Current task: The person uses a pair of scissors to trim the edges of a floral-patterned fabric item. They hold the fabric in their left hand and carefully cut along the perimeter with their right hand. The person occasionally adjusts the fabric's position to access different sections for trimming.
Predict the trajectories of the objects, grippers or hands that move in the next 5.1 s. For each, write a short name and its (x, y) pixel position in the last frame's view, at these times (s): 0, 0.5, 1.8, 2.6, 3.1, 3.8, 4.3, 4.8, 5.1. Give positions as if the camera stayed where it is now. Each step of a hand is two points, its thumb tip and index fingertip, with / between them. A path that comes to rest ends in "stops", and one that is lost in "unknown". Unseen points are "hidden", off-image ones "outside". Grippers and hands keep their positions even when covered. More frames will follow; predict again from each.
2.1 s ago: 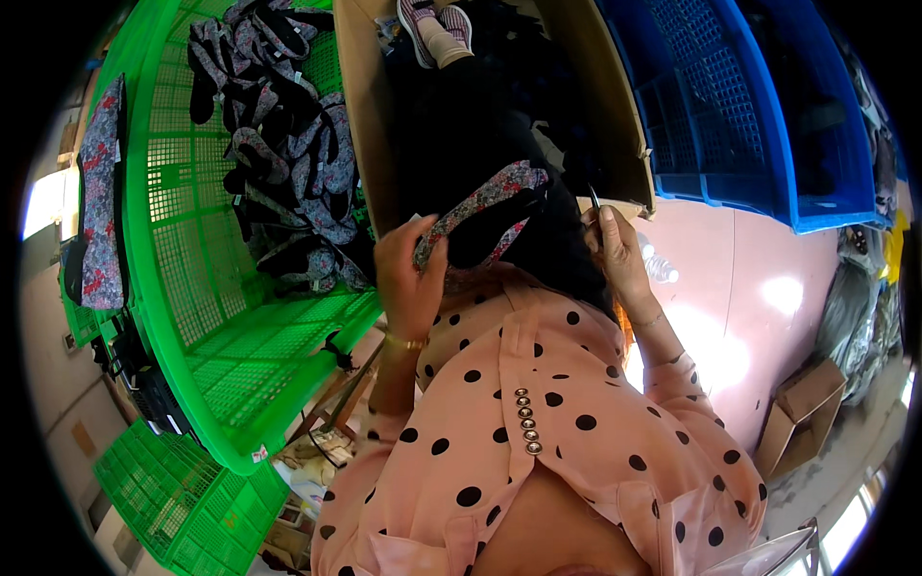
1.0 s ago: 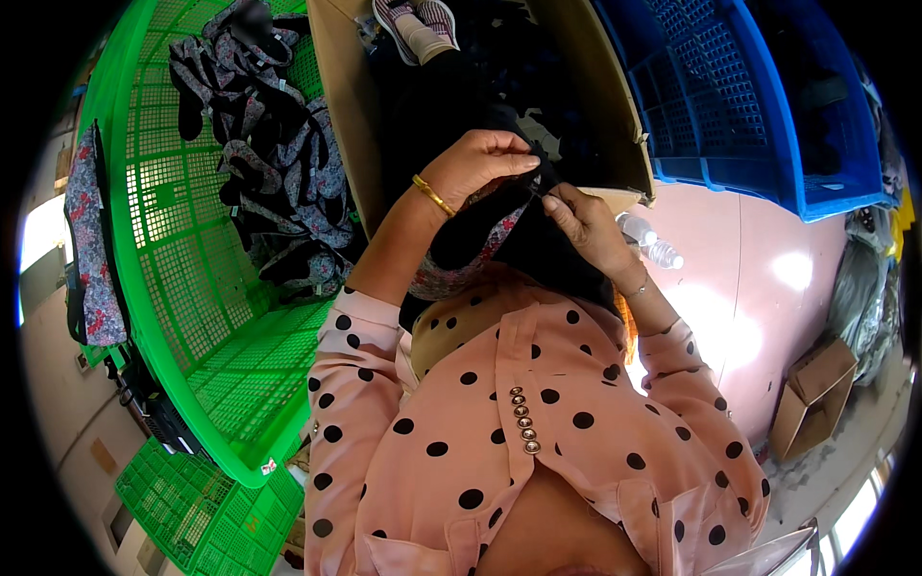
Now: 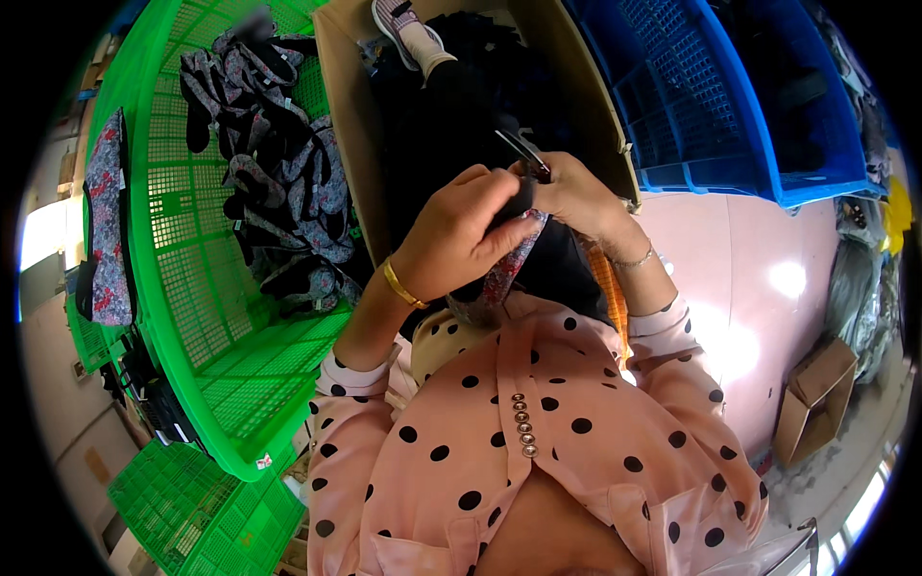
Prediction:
small metal thread snips: (527, 154) (499, 160) (535, 195) (577, 158) (538, 201) (524, 209) (561, 215) (561, 226) (569, 248)
floral fabric shoe upper with black lining: (504, 245) (496, 270) (483, 239) (493, 233) (504, 231) (503, 244) (558, 294) (533, 294) (528, 287)
left hand: (525, 222)/(518, 205) (516, 259)/(523, 255) (554, 138)/(555, 140) (472, 194)/(457, 166) (497, 219)/(494, 207) (499, 232)/(501, 211) (521, 299)/(533, 278) (513, 282)/(525, 268) (523, 265)/(538, 252)
right hand: (515, 192)/(510, 197) (495, 198)/(495, 196) (523, 207)/(555, 206) (582, 156)/(574, 188) (532, 225)/(555, 199) (518, 227)/(551, 206) (547, 238)/(527, 229) (545, 251)/(553, 232) (569, 277)/(598, 240)

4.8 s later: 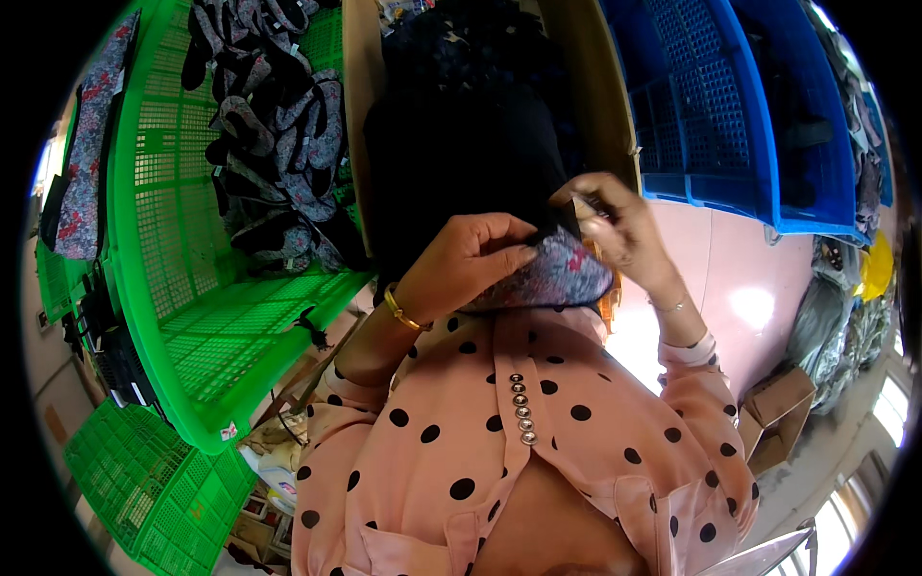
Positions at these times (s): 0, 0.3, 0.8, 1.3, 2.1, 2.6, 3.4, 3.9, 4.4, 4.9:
small metal thread snips: (588, 207) (589, 231) (579, 228) (572, 252) (528, 260) (534, 231) (519, 198) (543, 190) (566, 182) (557, 191)
floral fabric shoe upper with black lining: (547, 271) (539, 264) (541, 269) (544, 303) (505, 292) (507, 271) (497, 202) (497, 200) (491, 199) (504, 205)
left hand: (529, 255)/(539, 244) (538, 241)/(552, 231) (542, 249)/(556, 236) (514, 291)/(532, 270) (497, 344)/(510, 298) (490, 317)/(493, 276) (473, 162)/(476, 147) (453, 186)/(458, 178) (466, 188)/(461, 170) (504, 174)/(516, 165)
right hand: (571, 228)/(575, 212) (586, 258)/(618, 227) (581, 247)/(619, 230) (565, 303)/(543, 279) (531, 344)/(513, 280) (523, 303)/(521, 263) (516, 197)/(531, 190) (535, 190)/(550, 181) (554, 190)/(571, 189) (547, 201)/(576, 200)

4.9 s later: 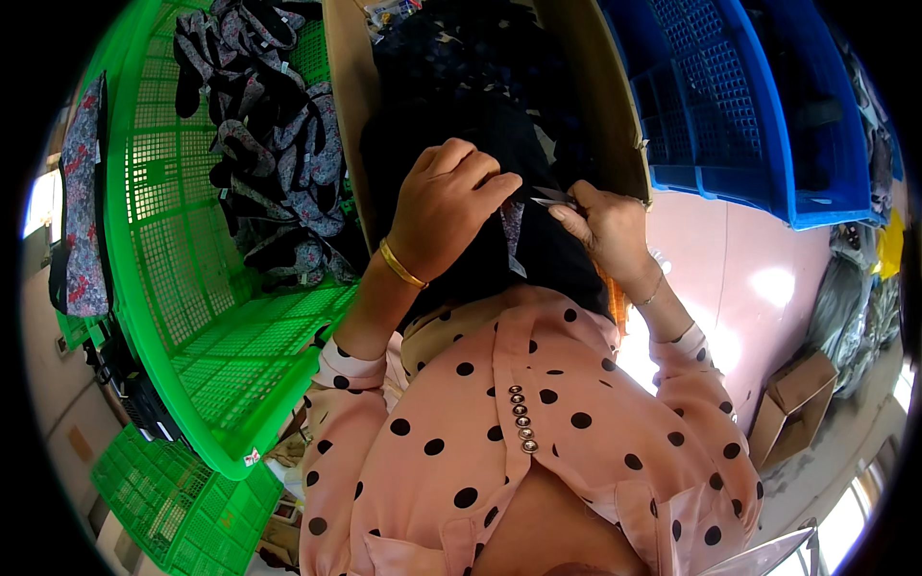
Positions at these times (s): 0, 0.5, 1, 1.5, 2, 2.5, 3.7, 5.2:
small metal thread snips: (559, 200) (545, 201) (534, 193) (518, 158) (516, 158) (521, 168) (541, 123) (582, 270)
floral fabric shoe upper with black lining: (501, 223) (499, 226) (492, 220) (488, 212) (489, 212) (484, 220) (493, 220) (519, 287)
left hand: (500, 190)/(512, 180) (489, 193)/(501, 181) (471, 158)/(470, 155) (463, 190)/(462, 180) (459, 174)/(458, 174) (451, 181)/(445, 182) (434, 203)/(416, 173) (508, 253)/(499, 250)
right hand: (548, 213)/(579, 208) (537, 216)/(574, 211) (528, 202)/(563, 200) (490, 171)/(511, 152) (496, 164)/(515, 153) (502, 186)/(537, 172) (513, 149)/(515, 139) (559, 291)/(559, 261)

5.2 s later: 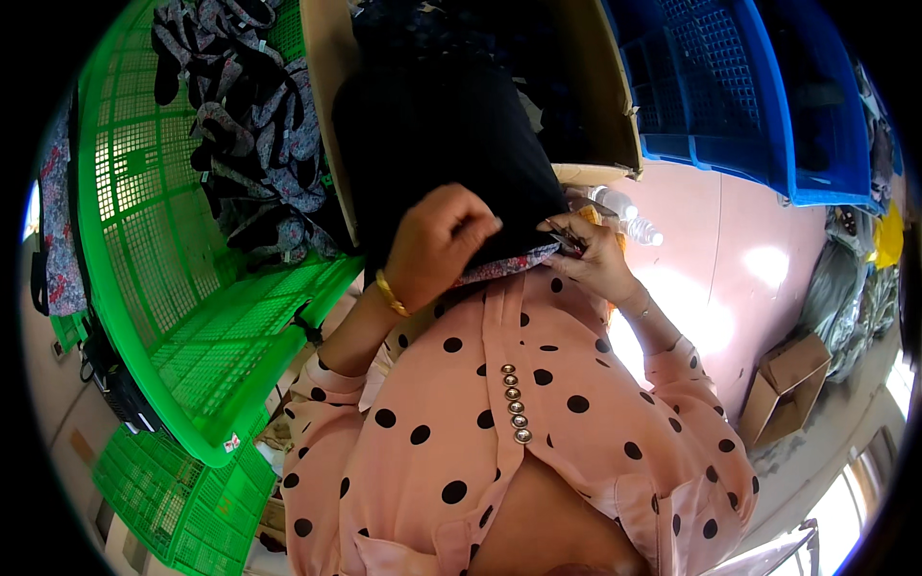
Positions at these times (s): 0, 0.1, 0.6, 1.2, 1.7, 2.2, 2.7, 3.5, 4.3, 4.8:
small metal thread snips: (568, 239) (571, 236) (561, 238) (570, 217) (559, 202) (534, 259) (560, 238) (542, 157) (554, 78) (560, 93)
floral fabric shoe upper with black lining: (501, 256) (487, 247) (522, 246) (491, 221) (490, 176) (524, 273) (521, 285) (496, 156) (500, 111) (491, 88)
left hand: (487, 219)/(477, 217) (455, 174)/(441, 169) (521, 227)/(511, 218) (510, 273)/(490, 242) (537, 235)/(496, 204) (525, 318)/(509, 288) (514, 308)/(513, 277) (477, 139)/(462, 124) (471, 96)/(460, 84) (458, 107)/(450, 90)
right hand: (543, 261)/(543, 229) (544, 255)/(545, 225) (539, 249)/(543, 221) (557, 227)/(557, 206) (534, 207)/(535, 198) (529, 295)/(518, 240) (529, 287)/(522, 271) (537, 190)/(519, 132) (536, 80)/(542, 64) (546, 94)/(554, 90)

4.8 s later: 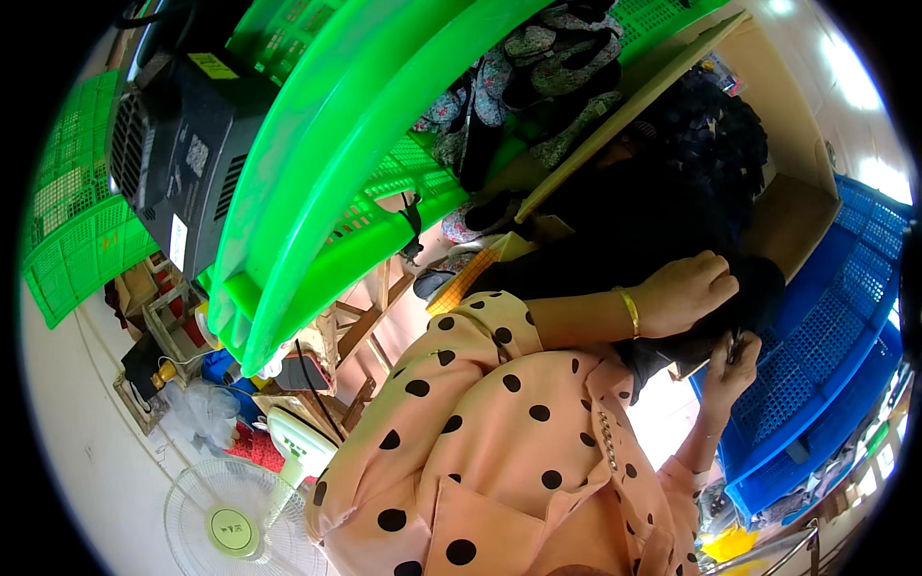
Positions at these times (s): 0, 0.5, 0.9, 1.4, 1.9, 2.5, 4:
small metal thread snips: (736, 346) (808, 477) (788, 355) (768, 312) (695, 374) (685, 362) (674, 359)
floral fabric shoe upper with black lining: hidden (582, 121) (587, 111) (680, 249) (666, 363) (644, 361) (637, 361)
left hand: (713, 297)/(727, 291) (559, 123)/(551, 112) (582, 130)/(569, 115) (643, 290)/(665, 285) (665, 354)/(685, 339) (666, 331)/(661, 327) (663, 338)/(667, 331)
right hand: (731, 334)/(737, 341) (814, 472)/(813, 452) (799, 363)/(779, 349) (752, 309)/(747, 286) (672, 374)/(681, 352) (675, 366)/(685, 360) (667, 365)/(676, 366)

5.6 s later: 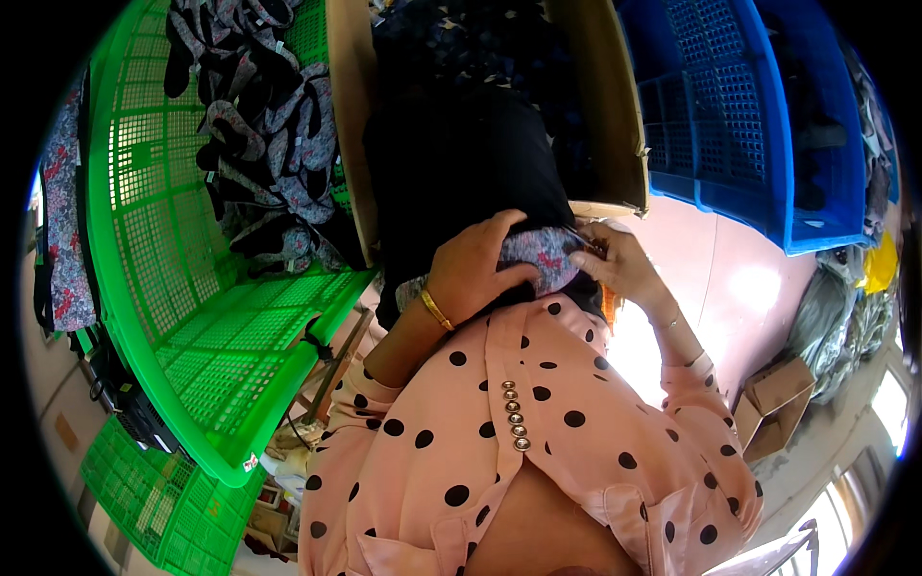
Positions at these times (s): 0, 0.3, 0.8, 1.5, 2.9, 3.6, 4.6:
small metal thread snips: (588, 240) (619, 219) (565, 176) (576, 185) (484, 247) (592, 222) (550, 189)
floral fabric shoe upper with black lining: (524, 262) (534, 230) (465, 228) (450, 253) (407, 239) (480, 217) (469, 233)
left hand: (523, 249)/(518, 220) (514, 238)/(508, 180) (459, 209)/(436, 153) (423, 257)/(381, 210) (395, 253)/(361, 200) (470, 197)/(472, 186) (552, 173)/(533, 165)
right hand: (570, 249)/(579, 238) (570, 246)/(577, 214) (527, 192)/(522, 179) (536, 201)/(529, 168) (454, 232)/(451, 210) (589, 230)/(591, 228) (541, 200)/(558, 208)

